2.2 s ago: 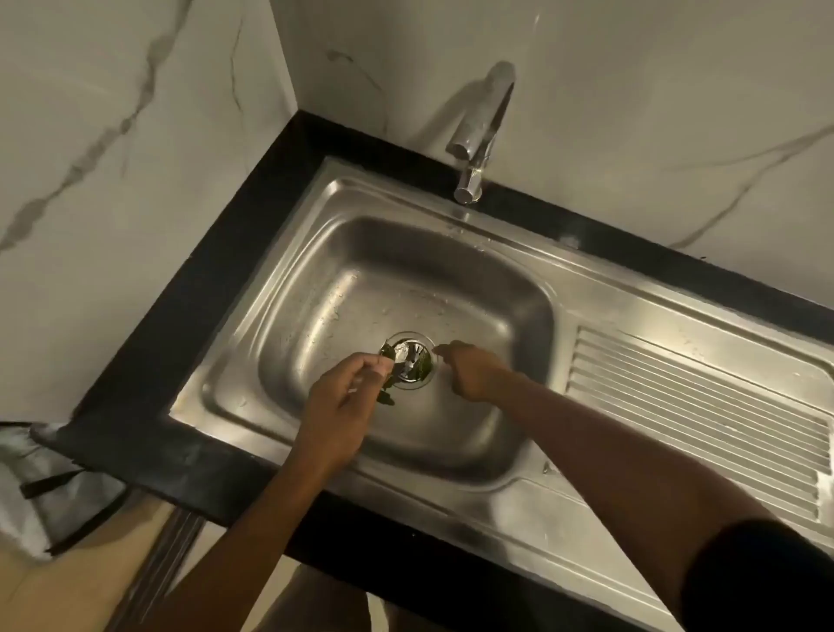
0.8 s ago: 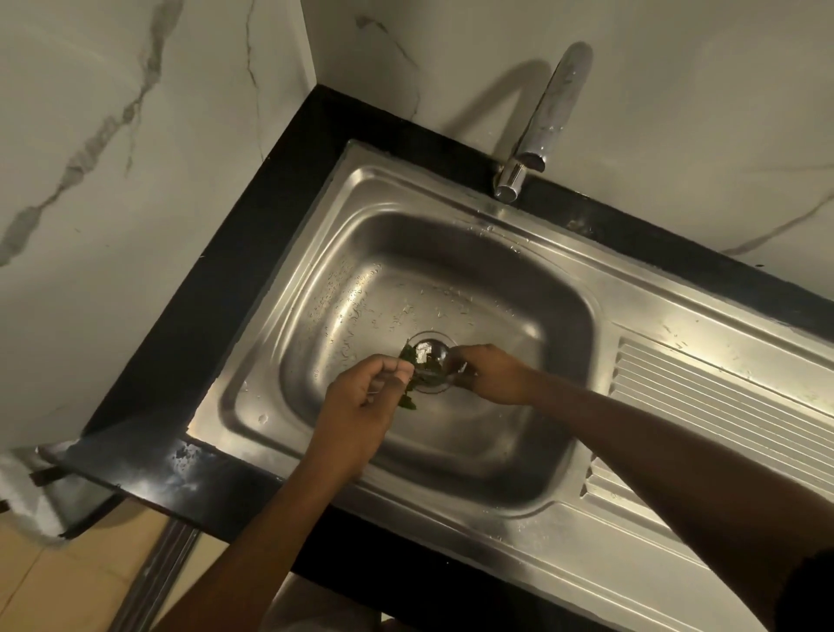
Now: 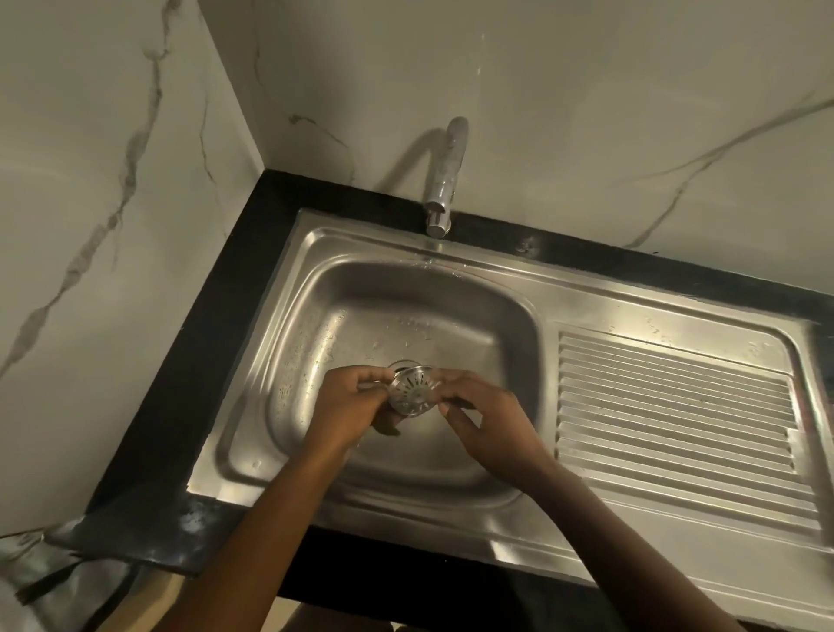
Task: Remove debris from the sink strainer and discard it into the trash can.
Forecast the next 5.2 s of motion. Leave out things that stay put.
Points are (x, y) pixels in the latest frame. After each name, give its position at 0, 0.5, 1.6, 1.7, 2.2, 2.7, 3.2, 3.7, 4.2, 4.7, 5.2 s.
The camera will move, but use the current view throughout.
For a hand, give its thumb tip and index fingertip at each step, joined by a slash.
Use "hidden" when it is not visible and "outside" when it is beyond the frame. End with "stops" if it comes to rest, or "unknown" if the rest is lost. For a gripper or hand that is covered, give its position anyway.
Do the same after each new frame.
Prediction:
round metal sink strainer: (412, 391) (472, 346) (543, 243) stops
green leaf scraps: (387, 424) (387, 424) (387, 424) (387, 424) (387, 424) (387, 424) (391, 407) (388, 401) (385, 396) (383, 373) (384, 414)
crumpled foil scrap: (399, 381) (399, 381) (399, 381) (399, 381) (399, 381) (399, 381) (395, 381) (400, 390) (409, 385) (421, 380) (436, 415)
left hand: (388, 395)/(395, 380) (433, 344)/(439, 324) (444, 318)/(452, 315) (441, 320)/(449, 317) (393, 338)/(396, 332) (395, 410)/(392, 381) (395, 427)/(387, 397) (381, 409)/(386, 406) (372, 394)/(378, 398) (377, 376)/(375, 380) (380, 412)/(380, 407)
right hand: (445, 404)/(429, 397) (510, 339)/(494, 336) (553, 265)/(558, 255) (554, 261)/(558, 255) (486, 328)/(482, 320) (418, 405)/(401, 384) (416, 413)/(395, 384) (412, 415)/(403, 395) (415, 406)/(403, 403) (424, 386)/(423, 384) (438, 429)/(441, 426)

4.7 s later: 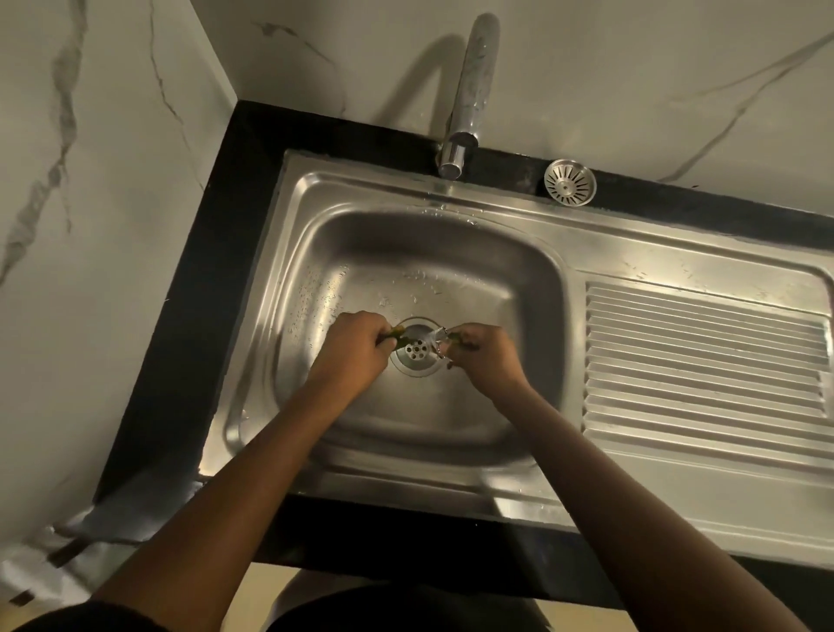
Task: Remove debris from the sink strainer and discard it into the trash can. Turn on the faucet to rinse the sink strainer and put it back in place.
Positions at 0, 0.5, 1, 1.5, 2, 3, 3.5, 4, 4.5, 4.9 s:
green leaf scraps: (397, 336) (407, 394) (373, 529) outside (240, 603) hidden hidden hidden hidden hidden
crumpled foil scrap: (438, 340) (461, 385) (455, 456) (286, 612) (280, 535) (293, 512) (293, 512) hidden hidden hidden
left hand: (391, 339)/(389, 343) (402, 382)/(401, 375) (359, 490)/(350, 481) outside (250, 593)/(247, 595) (232, 585)/(232, 575) outside outside (379, 623)/(374, 590) (461, 547)/(456, 517)
right hand: (442, 347)/(441, 344) (465, 396)/(468, 393) (460, 472)/(460, 459) outside/(288, 619) (278, 551)/(281, 538) (264, 546)/(257, 536) outside/(228, 624) outside (449, 582)/(442, 565) (517, 523)/(508, 506)

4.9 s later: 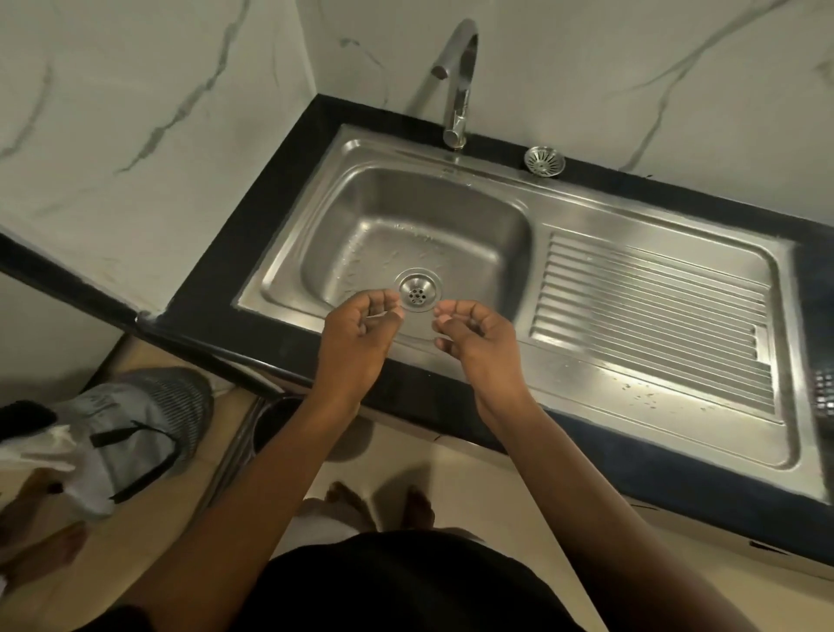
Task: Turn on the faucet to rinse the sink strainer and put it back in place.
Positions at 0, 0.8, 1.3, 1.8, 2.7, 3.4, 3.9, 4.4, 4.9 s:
round metal sink strainer: (545, 160) (545, 160) (545, 160) (545, 160) (542, 159) (459, 180) (433, 192) (412, 174) (446, 169)
left hand: (398, 309)/(399, 294) (399, 197)/(402, 189) (462, 110)/(455, 115) (438, 117)/(439, 126) (410, 167)/(413, 164) (422, 150)/(426, 164) (415, 182)/(413, 184) (396, 173)/(399, 169) (427, 168)/(432, 175)
right hand: (443, 319)/(440, 310) (453, 243)/(452, 236) (480, 222)/(478, 218) (490, 205)/(488, 201) (535, 167)/(543, 171) (471, 183)/(476, 181) (447, 188)/(445, 187) (422, 159)/(426, 163) (463, 145)/(457, 142)

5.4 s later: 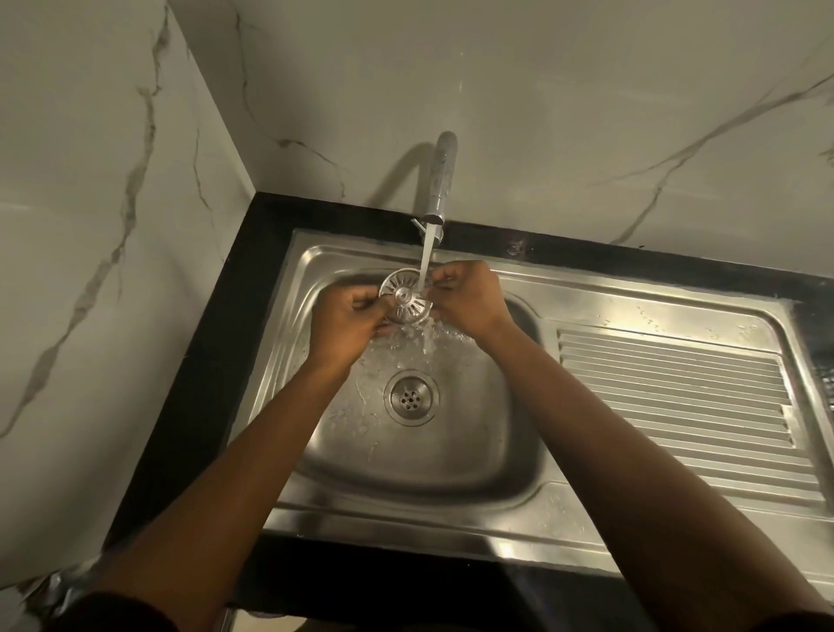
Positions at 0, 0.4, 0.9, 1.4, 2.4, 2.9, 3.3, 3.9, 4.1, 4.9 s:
round metal sink strainer: (407, 296) (411, 297) (419, 290) (411, 293) (407, 289) (427, 299) (457, 313) (456, 310) (455, 307) (418, 362)
left hand: (394, 301)/(399, 296) (398, 308)/(390, 281) (411, 287)/(416, 293) (396, 287)/(400, 283) (389, 280)/(396, 279) (400, 274)/(409, 266) (420, 216)/(437, 224) (423, 237)/(441, 217) (426, 241)/(440, 239) (389, 367)/(390, 367)
right hand: (431, 297)/(429, 295) (439, 280)/(431, 279) (440, 266)/(436, 278) (433, 292)/(430, 292) (434, 273)/(421, 287) (455, 301)/(445, 290) (478, 309)/(468, 297) (476, 306)/(469, 296) (476, 305)/(472, 295) (444, 369)/(432, 354)

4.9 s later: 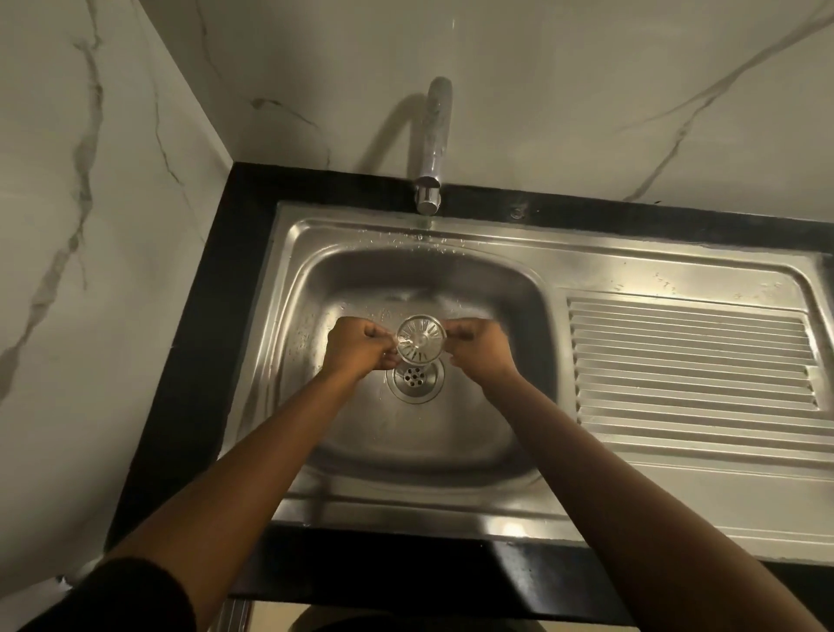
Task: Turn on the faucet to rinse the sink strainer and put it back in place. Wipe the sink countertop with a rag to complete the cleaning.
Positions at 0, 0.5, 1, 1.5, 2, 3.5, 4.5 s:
round metal sink strainer: (420, 339) (415, 376) stops
left hand: (389, 345)/(390, 346) (390, 380)/(392, 377) (393, 378)/(396, 378) (393, 365)/(400, 366) (411, 353)/(415, 356) outside outside
right hand: (448, 345)/(434, 330) (436, 373)/(433, 365) (442, 370)/(437, 365) (444, 367)/(431, 364) (467, 363)/(460, 359) outside outside

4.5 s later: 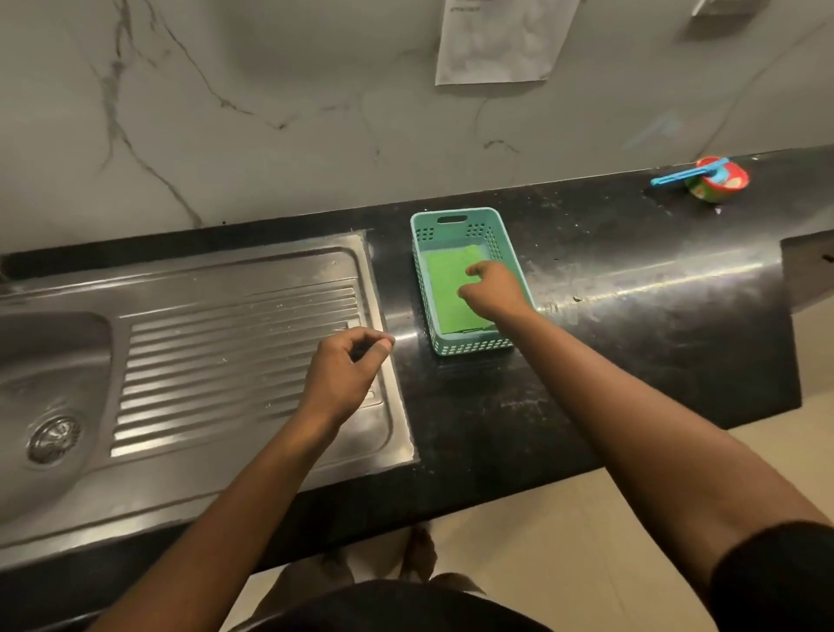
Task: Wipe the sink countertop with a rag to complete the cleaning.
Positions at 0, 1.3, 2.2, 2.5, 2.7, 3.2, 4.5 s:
green cleaning rag: (456, 287) (336, 242) (339, 317) (342, 364) (349, 392) (346, 370) (324, 379)
left hand: (387, 340)/(394, 340) (265, 350)/(273, 345) (230, 370)/(240, 367) (227, 376)/(237, 371) (227, 375)/(237, 371) (221, 372)/(230, 369) (135, 403)/(147, 398)
right hand: (466, 291)/(470, 268) (356, 235)/(339, 212) (356, 348)/(355, 317) (362, 395)/(361, 364) (362, 425)/(364, 391) (385, 371)/(369, 353) (328, 402)/(332, 370)

